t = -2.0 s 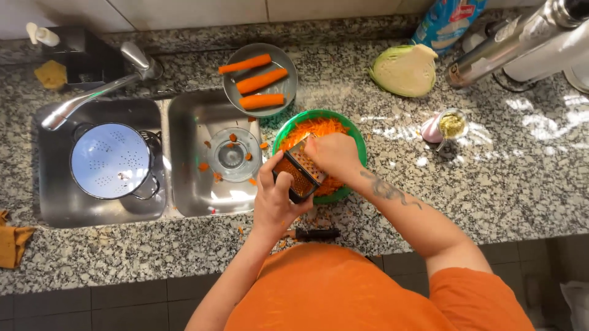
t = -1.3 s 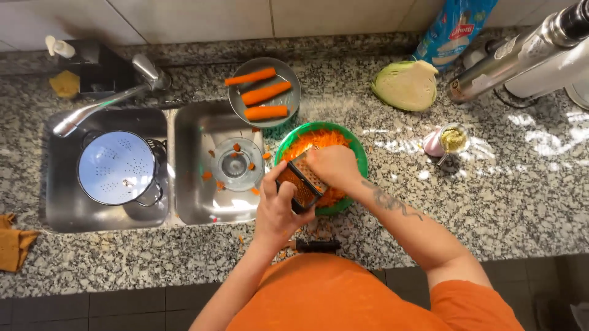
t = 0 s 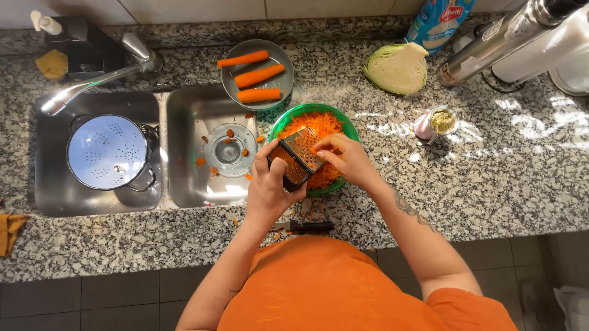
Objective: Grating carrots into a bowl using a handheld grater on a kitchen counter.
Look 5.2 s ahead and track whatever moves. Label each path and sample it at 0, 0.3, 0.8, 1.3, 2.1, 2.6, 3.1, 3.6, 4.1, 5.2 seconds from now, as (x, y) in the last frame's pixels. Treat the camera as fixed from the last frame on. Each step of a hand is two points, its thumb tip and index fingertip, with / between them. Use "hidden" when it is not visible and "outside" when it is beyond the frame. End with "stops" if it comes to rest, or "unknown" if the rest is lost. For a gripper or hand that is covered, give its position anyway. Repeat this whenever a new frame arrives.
thick peeled carrot: (259, 95) (259, 95) (259, 95) (259, 95) (259, 95) (255, 95) (282, 70) (320, 136) (316, 139) (324, 132)
small carrot stub: (319, 152) (325, 162) (321, 147) hidden hidden hidden (211, 184) stops
right hand: (319, 152)/(315, 149) (327, 169)/(321, 157) (315, 148)/(317, 143) (314, 138)/(327, 155) (302, 139)/(317, 150) (265, 91)/(264, 83) (280, 88)/(282, 58) (310, 134)/(322, 137) (306, 135)/(317, 144) (317, 129)/(326, 135)

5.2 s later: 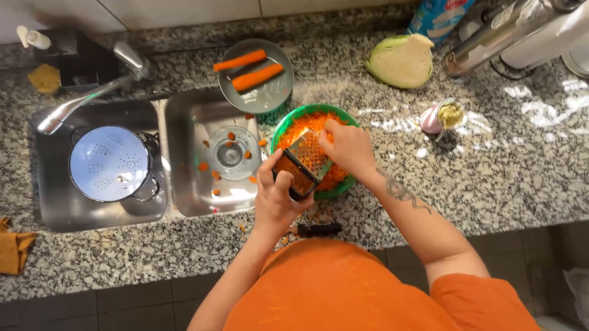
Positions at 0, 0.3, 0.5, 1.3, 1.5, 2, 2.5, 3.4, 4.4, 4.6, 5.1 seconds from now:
thick peeled carrot: (329, 137) (328, 140) (321, 155) (321, 133) (315, 134) (328, 131) (334, 137) (326, 143) (330, 140) (317, 156) (324, 139)
right hand: (321, 134)/(331, 139) (321, 137)/(332, 140) (310, 151)/(320, 158) (310, 129)/(319, 130) (305, 130)/(315, 131) (317, 136)/(326, 126) (327, 135)/(332, 131) (314, 140)/(330, 145) (322, 140)/(334, 143) (310, 157)/(326, 154) (314, 138)/(326, 142)

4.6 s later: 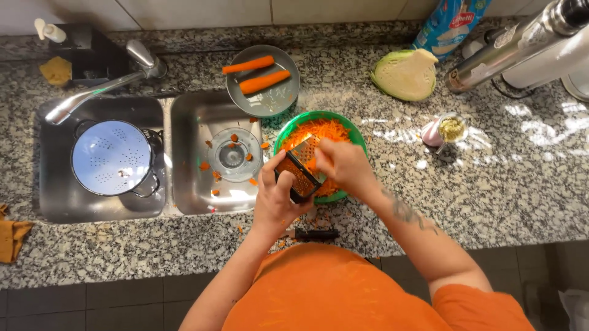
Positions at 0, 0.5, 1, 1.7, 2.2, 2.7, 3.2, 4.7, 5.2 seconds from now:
thick peeled carrot: (318, 161) (325, 145) (322, 142) (319, 136) (316, 144) (312, 148) (319, 135) (328, 148) (314, 161)
right hand: (311, 161)/(327, 160) (316, 143)/(327, 148) (311, 139)/(320, 141) (311, 133)/(320, 137) (303, 145)/(311, 144) (300, 147)/(310, 145) (309, 134)/(320, 130) (318, 149)/(326, 144) (301, 161)/(309, 154)

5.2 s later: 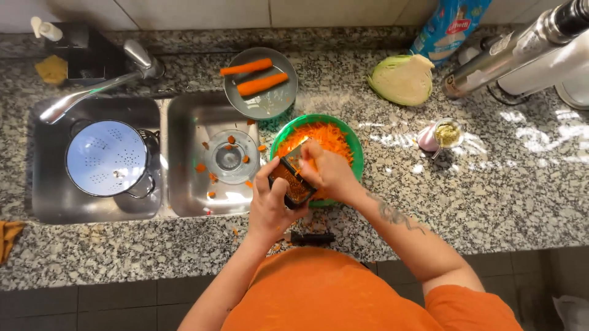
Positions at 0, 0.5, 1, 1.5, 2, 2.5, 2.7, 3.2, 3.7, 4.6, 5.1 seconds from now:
thick peeled carrot: (310, 165) (318, 145) (317, 148) (298, 164) hidden hidden hidden hidden hidden hidden hidden
right hand: (297, 165)/(305, 158) (307, 147)/(317, 144) (309, 141)/(327, 154) (296, 146)/(314, 158) (295, 144)/(311, 164) (310, 145)/(321, 156) (309, 142)/(321, 155) (305, 158)/(311, 158) (304, 159)/(318, 162) (304, 158)/(326, 166) (310, 147)/(329, 160)

